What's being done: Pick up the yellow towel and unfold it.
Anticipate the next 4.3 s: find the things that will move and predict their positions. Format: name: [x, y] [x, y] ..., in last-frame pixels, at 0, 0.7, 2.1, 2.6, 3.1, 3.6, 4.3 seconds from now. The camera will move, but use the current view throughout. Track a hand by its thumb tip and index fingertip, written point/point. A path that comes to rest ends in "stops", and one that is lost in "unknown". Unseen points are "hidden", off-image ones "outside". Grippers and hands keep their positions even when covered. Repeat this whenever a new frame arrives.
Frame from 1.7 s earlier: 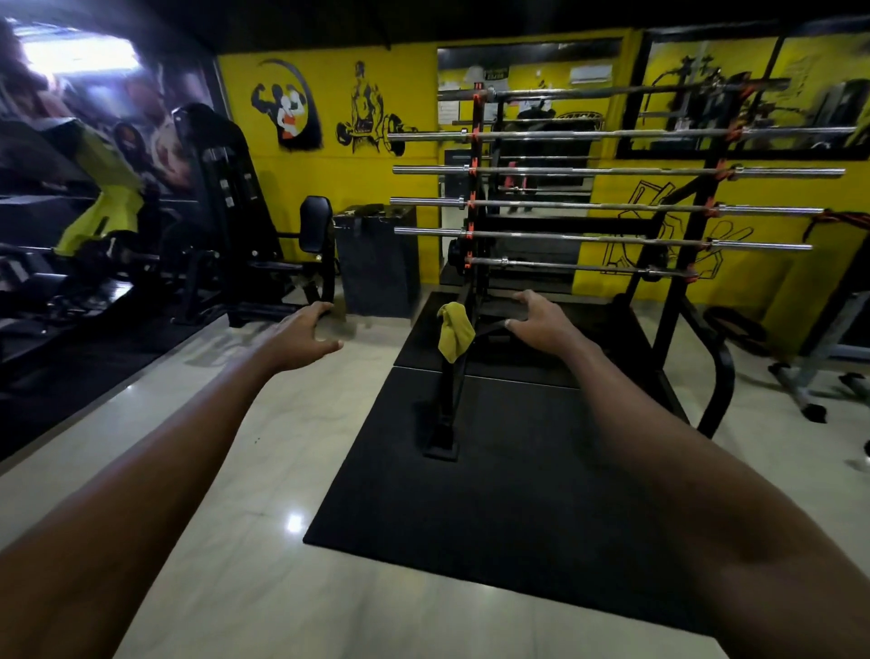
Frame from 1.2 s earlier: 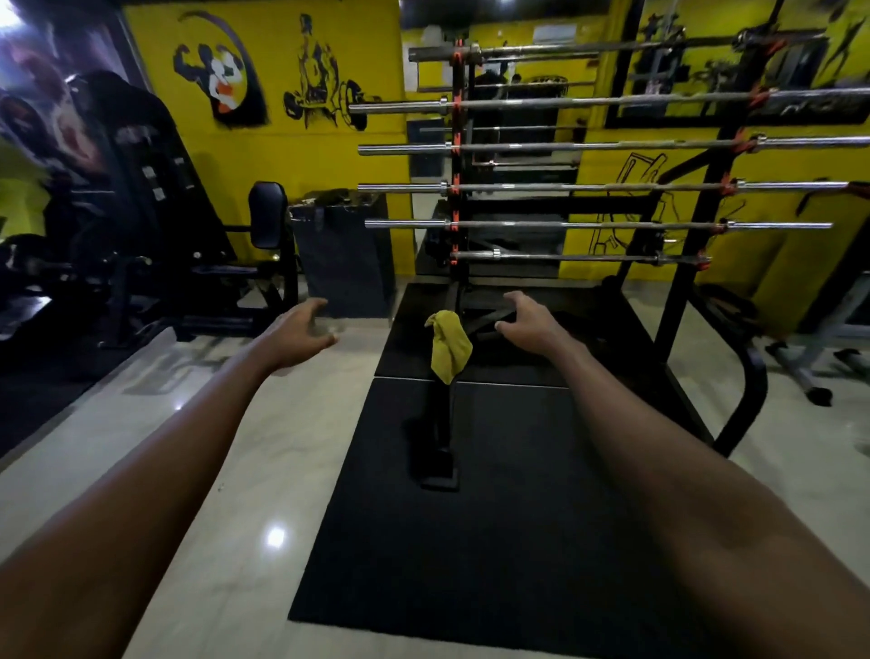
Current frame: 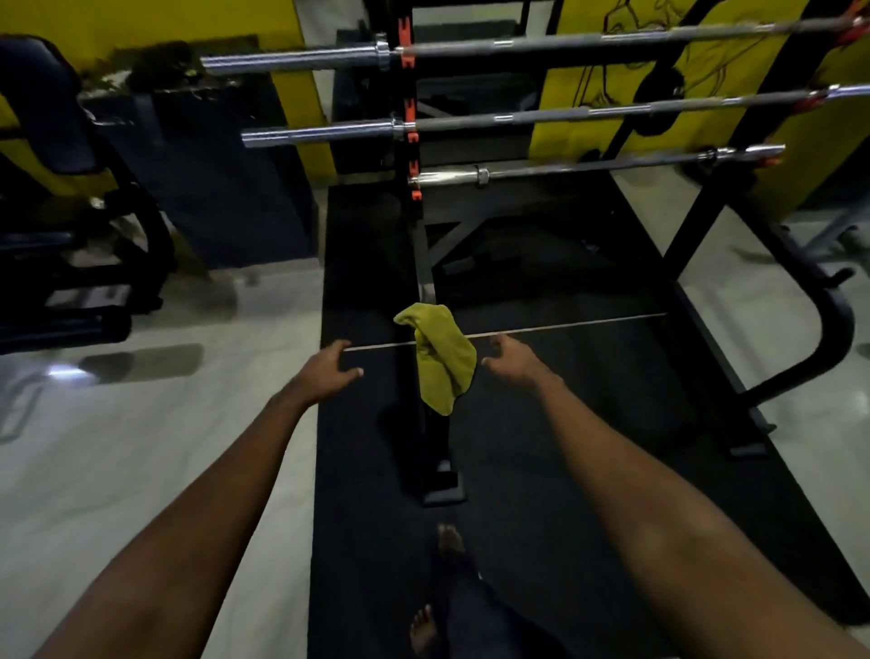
yellow towel: [442, 355] [440, 350] [448, 280] [432, 305] [419, 321] [424, 295] [410, 270]
left hand: [360, 374]/[348, 350] [393, 353]/[386, 337] [398, 264]/[407, 275] [355, 288]/[362, 285] [350, 286]/[336, 285] [342, 267]/[347, 261] [380, 232]/[383, 245]
right hand: [484, 362]/[494, 347] [469, 340]/[476, 356] [482, 223]/[458, 236] [513, 269]/[487, 280] [503, 282]/[498, 293] [506, 291]/[505, 285] [446, 233]/[450, 244]

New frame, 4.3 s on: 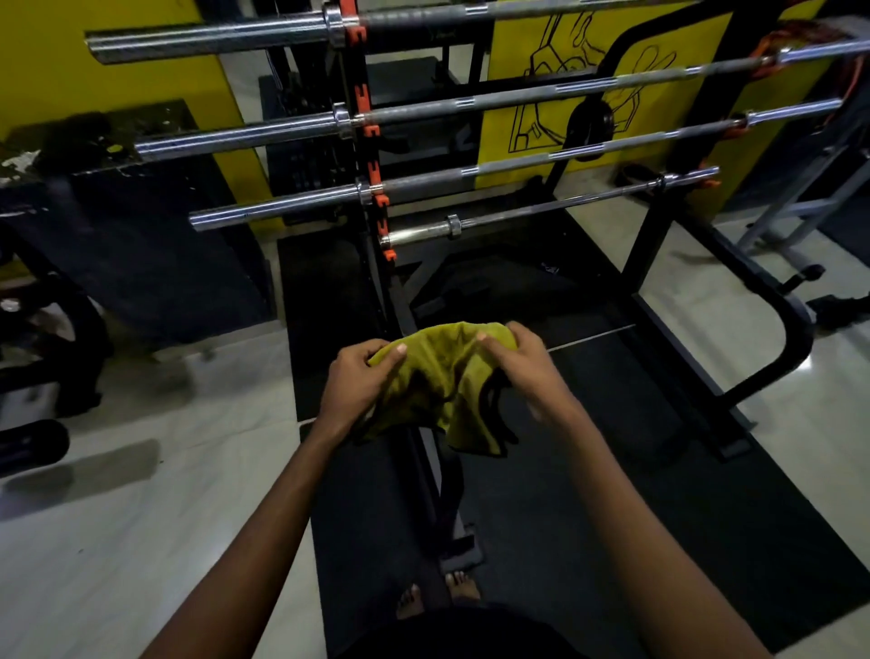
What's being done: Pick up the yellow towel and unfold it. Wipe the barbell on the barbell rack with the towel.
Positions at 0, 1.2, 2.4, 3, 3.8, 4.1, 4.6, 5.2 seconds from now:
yellow towel: [440, 380] [470, 290] outside outside outside outside outside outside
left hand: [402, 344]/[406, 357] [432, 280]/[450, 279] outside outside outside outside outside outside
right hand: [475, 335]/[479, 344] [499, 308]/[483, 278] outside outside outside outside outside outside

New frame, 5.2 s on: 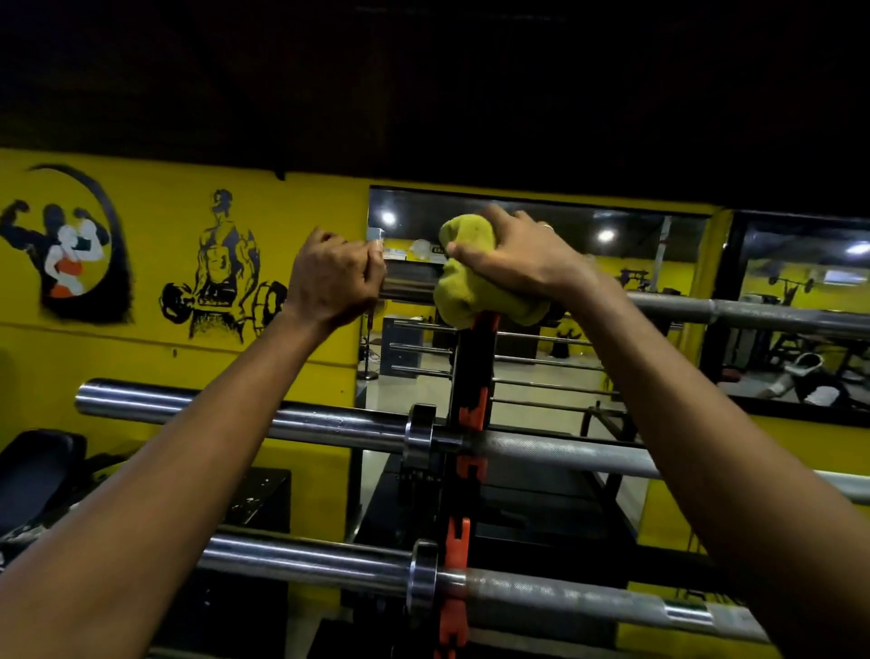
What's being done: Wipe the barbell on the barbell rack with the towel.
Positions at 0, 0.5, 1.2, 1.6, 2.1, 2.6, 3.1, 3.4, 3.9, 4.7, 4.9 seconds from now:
yellow towel: [483, 276] [529, 258] [424, 248] [520, 263] [615, 285] [620, 288] [728, 302] [701, 320] [746, 311] [803, 310] [752, 331]
left hand: [376, 244]/[361, 275] [380, 237]/[356, 279] [339, 242]/[343, 265] [388, 245]/[389, 241] [524, 279]/[529, 257] [563, 281]/[561, 243] [568, 290]/[560, 247] [580, 290]/[577, 245] [595, 316]/[593, 280] [627, 319]/[615, 268] [636, 310]/[611, 265]
right hand: [446, 250]/[471, 208] [539, 221]/[533, 193] [411, 305]/[395, 250] [529, 234]/[524, 194] [571, 277]/[592, 234] [607, 297]/[628, 249] [729, 295]/[776, 334] [718, 300]/[694, 310] [742, 288]/[793, 261] [798, 302]/[862, 334] [766, 318]/[738, 329]

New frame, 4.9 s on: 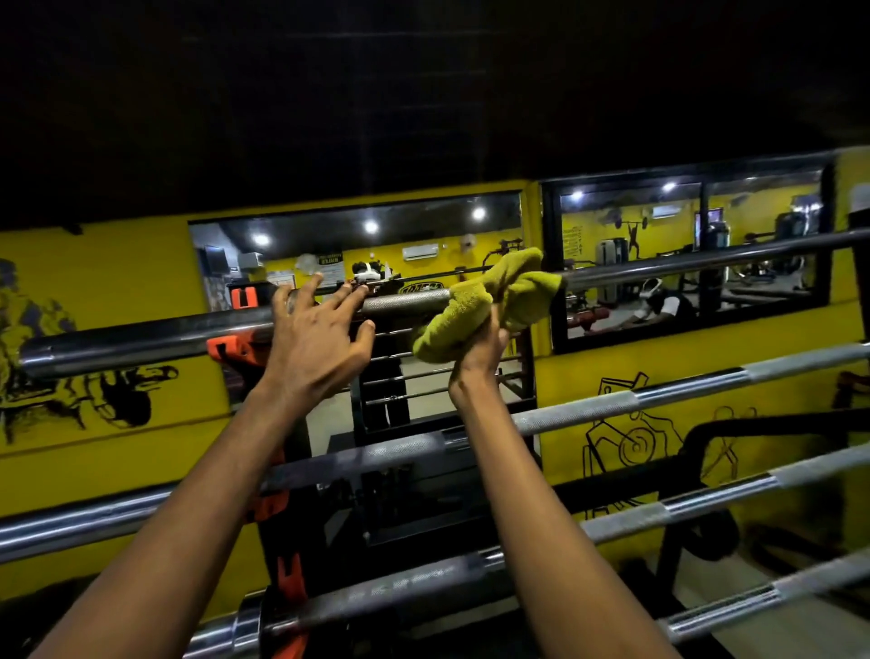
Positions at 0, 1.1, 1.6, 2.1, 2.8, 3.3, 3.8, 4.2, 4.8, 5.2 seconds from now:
yellow towel: [489, 304] [558, 279] [600, 268] [591, 305] [585, 284] [654, 261] [657, 269] [641, 267] [703, 256] [689, 276]
left hand: [371, 317]/[356, 277] [459, 308]/[447, 265] [476, 308]/[444, 264] [480, 306]/[447, 262] [522, 316]/[503, 262] [551, 302]/[530, 261] [548, 294]/[521, 266] [573, 281]/[559, 254] [575, 280]/[562, 250] [589, 278]/[560, 257]
right hand: [487, 294]/[486, 303] [546, 264]/[579, 247] [594, 254]/[658, 262] [584, 285]/[590, 289] [578, 270]/[598, 248] [651, 254]/[697, 261] [654, 248]/[663, 271] [630, 250]/[655, 245] [690, 249]/[709, 250] [715, 267]/[669, 270]

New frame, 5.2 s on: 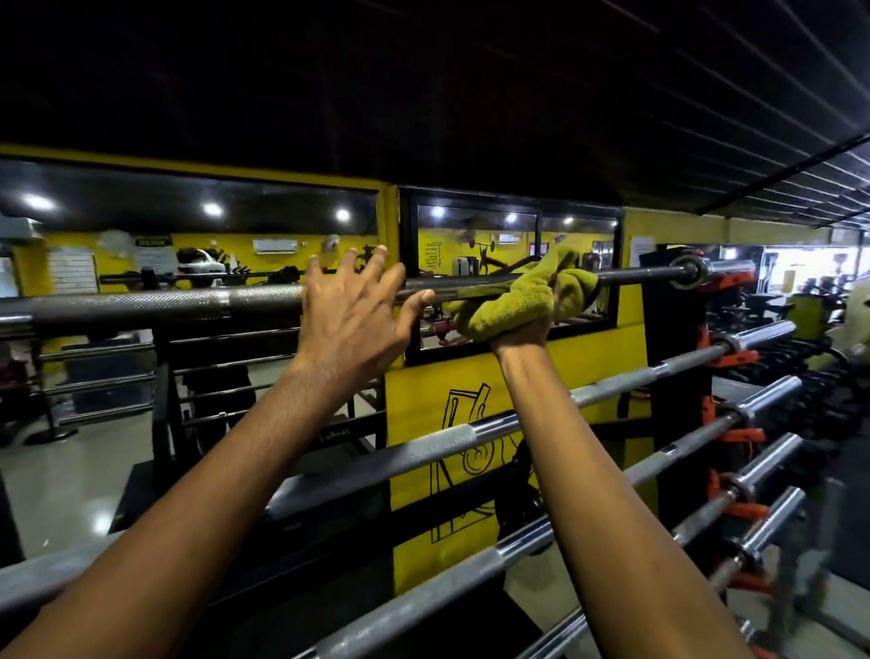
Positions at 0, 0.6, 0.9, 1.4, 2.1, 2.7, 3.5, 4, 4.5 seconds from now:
yellow towel: [527, 298] [526, 282] [547, 275] [586, 278] [598, 285] [615, 272] [636, 274] [640, 278] [657, 267]
left hand: [425, 291]/[395, 262] [476, 312]/[466, 257] [487, 316]/[466, 258] [523, 287]/[493, 257] [522, 277]/[483, 272] [548, 299]/[558, 252] [584, 292]/[569, 251] [597, 289]/[566, 260] [605, 278]/[584, 252]
right hand: [551, 291]/[509, 289] [519, 265]/[548, 259] [536, 261]/[561, 236] [580, 266]/[603, 261] [594, 269]/[591, 277] [605, 258]/[617, 257] [642, 260]/[630, 268] [633, 264]/[673, 277] [649, 253]/[671, 239]

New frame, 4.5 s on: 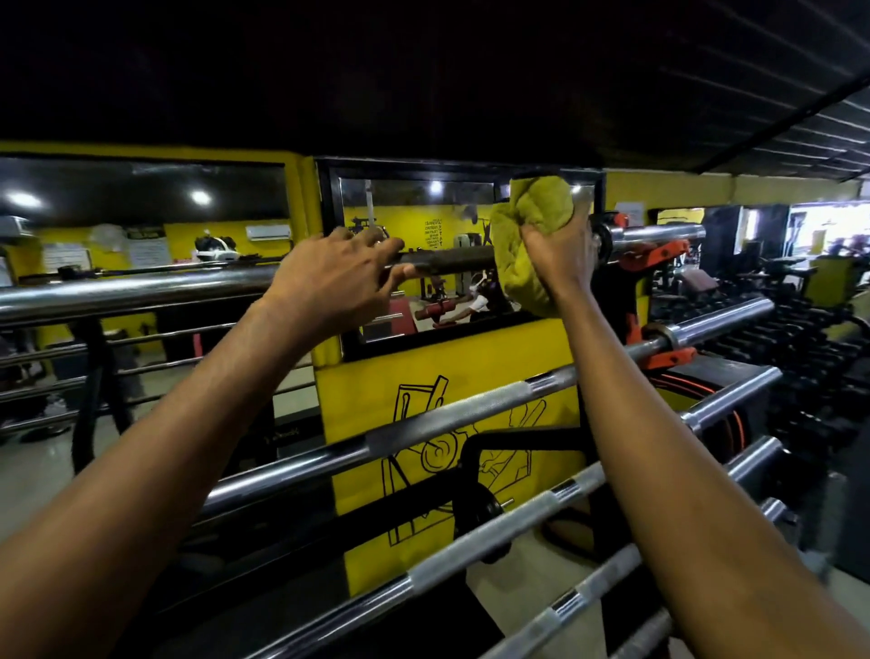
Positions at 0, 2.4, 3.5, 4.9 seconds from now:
yellow towel: [536, 243] [621, 251] [626, 266] [696, 236]
left hand: [409, 267]/[398, 230] [556, 265]/[535, 218] [583, 257]/[584, 216] [636, 243]/[618, 218]
right hand: [517, 226]/[557, 204] [626, 235]/[623, 245] [626, 251]/[647, 251] [688, 226]/[698, 211]

